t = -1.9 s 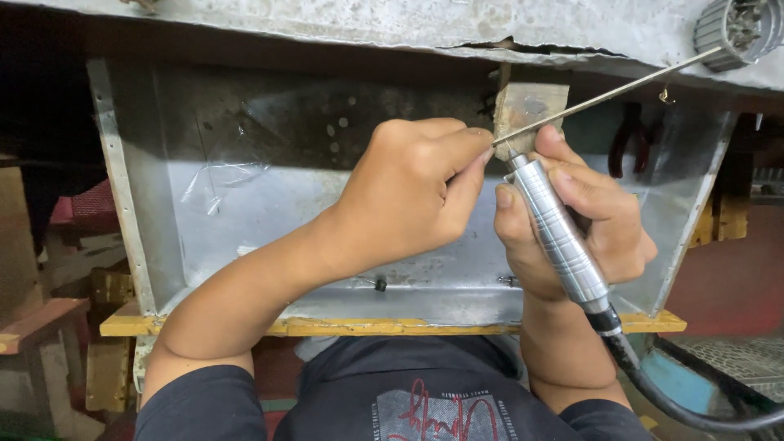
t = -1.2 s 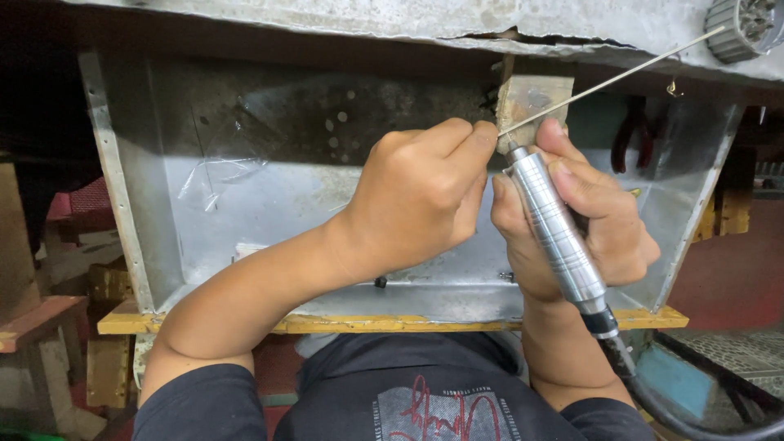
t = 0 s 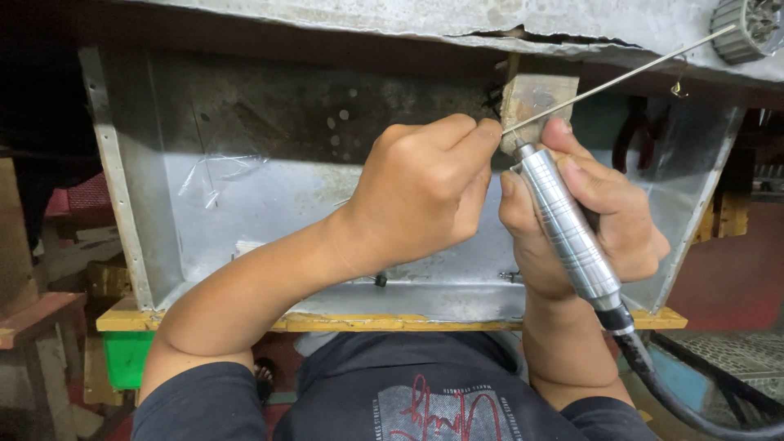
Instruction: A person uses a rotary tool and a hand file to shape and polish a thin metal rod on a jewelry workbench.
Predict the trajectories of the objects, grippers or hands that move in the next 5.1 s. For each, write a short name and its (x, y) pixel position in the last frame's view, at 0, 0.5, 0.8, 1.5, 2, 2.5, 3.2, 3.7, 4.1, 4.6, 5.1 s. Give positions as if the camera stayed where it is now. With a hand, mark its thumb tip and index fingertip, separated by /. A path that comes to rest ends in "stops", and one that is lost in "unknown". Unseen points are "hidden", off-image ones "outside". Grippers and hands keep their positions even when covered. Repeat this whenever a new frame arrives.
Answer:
silver rotary tool handpiece: (570, 227) (571, 227) (570, 228) (567, 228) (572, 228) (568, 227) (566, 227) (565, 227) (564, 226) (574, 227) (653, 228)
long thin metal strip: (534, 119) (535, 118) (534, 120) (535, 119) (533, 119) (535, 117) (534, 118) (534, 118) (534, 117) (534, 119) (525, 105)
left hand: (468, 152)/(484, 153) (462, 153)/(490, 146) (468, 150)/(473, 162) (465, 151)/(484, 152) (469, 150)/(472, 165) (468, 152)/(488, 146) (468, 153)/(476, 161) (468, 154)/(481, 155) (465, 157)/(490, 138) (473, 150)/(472, 166) (476, 130)/(493, 122)
right hand: (510, 170)/(567, 178) (507, 162)/(567, 176) (512, 168)/(566, 177) (504, 161)/(563, 175) (513, 173)/(567, 174) (509, 161)/(565, 177) (510, 163)/(562, 176) (508, 167)/(562, 177) (504, 159)/(563, 175) (516, 168)/(571, 177) (615, 173)/(638, 175)

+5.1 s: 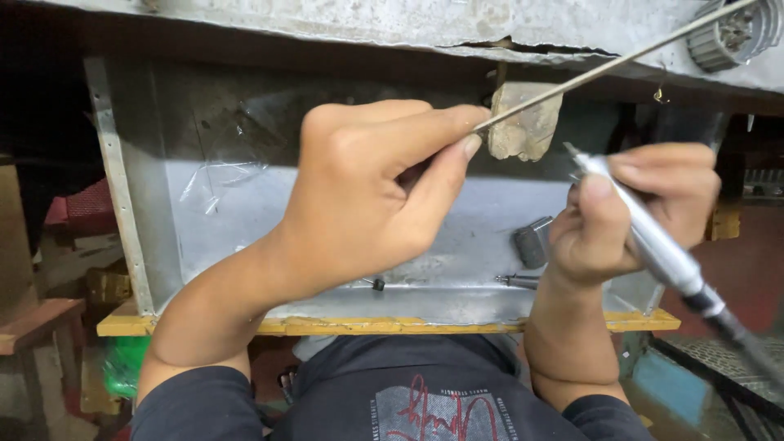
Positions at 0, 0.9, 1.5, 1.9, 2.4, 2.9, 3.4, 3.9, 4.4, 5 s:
silver rotary tool handpiece: (641, 227) (632, 226) (684, 245) (682, 235) (660, 241) (671, 242) outside outside outside (555, 239)
long thin metal strip: (514, 110) (511, 117) (531, 160) (530, 158) (534, 166) (549, 170) (543, 135) (536, 115) (519, 127) (512, 129)
left hand: (469, 134)/(485, 127) (468, 132)/(492, 111) (483, 159)/(498, 155) (483, 159)/(499, 154) (490, 167)/(499, 164) (453, 172)/(516, 198) (483, 154)/(492, 149) (475, 143)/(488, 147) (478, 151)/(480, 168) (470, 154)/(439, 182)
right hand: (603, 175)/(625, 177) (633, 187)/(616, 176) (728, 254)/(684, 207) (720, 249)/(691, 199) (625, 207)/(661, 205) (632, 203)/(669, 200) outside outside outside/(742, 149) (495, 203)/(547, 183)

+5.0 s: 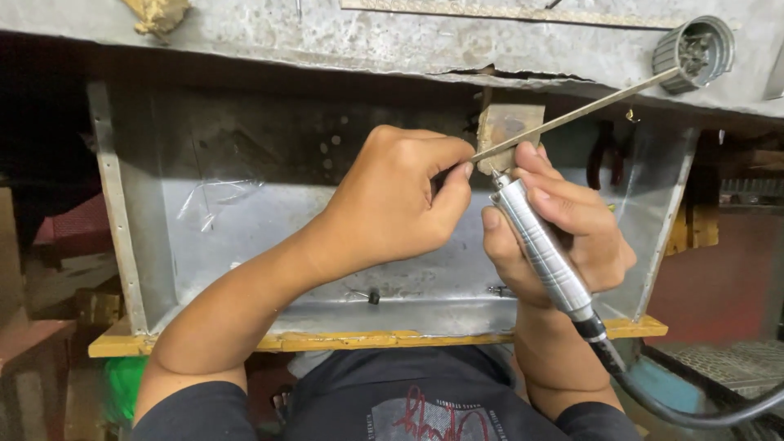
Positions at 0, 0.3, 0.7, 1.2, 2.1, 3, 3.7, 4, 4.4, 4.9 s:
left hand: (462, 170)/(433, 197) (464, 163)/(452, 191) (462, 166)/(430, 193) (460, 166)/(430, 193) (460, 168)/(431, 191) (447, 177)/(454, 174) (447, 179)/(467, 157) (449, 173)/(449, 183) (448, 175)/(448, 183) (444, 179)/(456, 172)
right hand: (487, 216)/(534, 196) (489, 212)/(540, 192) (491, 209)/(543, 193) (493, 208)/(547, 193) (489, 199)/(542, 187) (486, 189)/(539, 188) (486, 179)/(536, 190) (488, 187)/(542, 189) (490, 183)/(542, 187) (488, 179)/(539, 187)

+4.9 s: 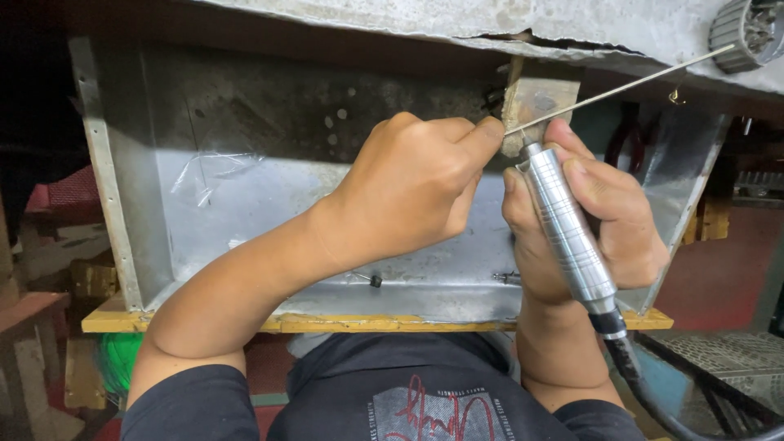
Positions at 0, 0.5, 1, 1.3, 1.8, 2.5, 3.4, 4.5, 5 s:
left hand: (461, 161)/(475, 154) (469, 157)/(469, 165) (469, 162)/(482, 150) (467, 162)/(490, 138) (466, 158)/(464, 169) (465, 163)/(491, 137) (466, 162)/(481, 151) (467, 160)/(475, 160) (466, 161)/(485, 148)

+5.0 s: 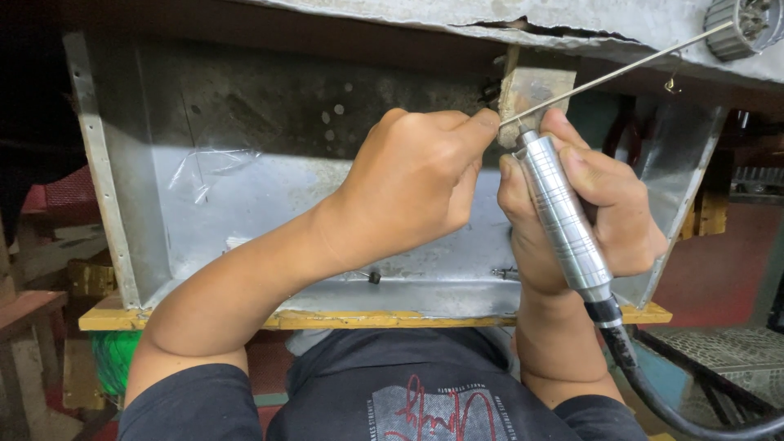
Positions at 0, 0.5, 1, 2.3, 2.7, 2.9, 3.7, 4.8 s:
left hand: (463, 153)/(481, 139) (475, 145)/(450, 169) (468, 145)/(448, 170) (461, 154)/(459, 165) (461, 155)/(459, 165) (459, 158)/(481, 138) (460, 159)/(490, 128) (459, 160)/(488, 126)

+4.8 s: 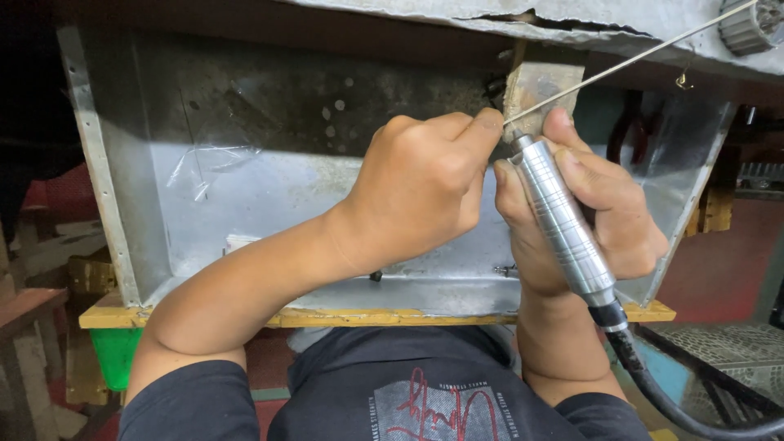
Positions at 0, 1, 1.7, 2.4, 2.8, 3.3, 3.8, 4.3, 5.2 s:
silver rotary tool handpiece: (568, 220) (570, 220) (636, 251) (641, 175) (622, 219) (683, 243) (678, 243) (685, 242) (688, 239)
long thin metal strip: (538, 107) (537, 108) (534, 99) (532, 84) (545, 150) (547, 213) (542, 224) (545, 231) (539, 208)
left hand: (462, 157)/(492, 122) (463, 155)/(477, 146) (485, 132)/(444, 174) (489, 115)/(518, 94) (511, 174)/(538, 148) (520, 224)/(532, 231) (519, 236)/(514, 251) (521, 246)/(521, 262) (515, 215)/(502, 237)
right hand: (507, 156)/(561, 169) (512, 156)/(565, 170) (592, 200)/(623, 194) (604, 101)/(610, 162) (599, 156)/(593, 177) (694, 208)/(666, 190) (690, 216)/(671, 198) (701, 223)/(670, 205) (717, 215)/(706, 193)

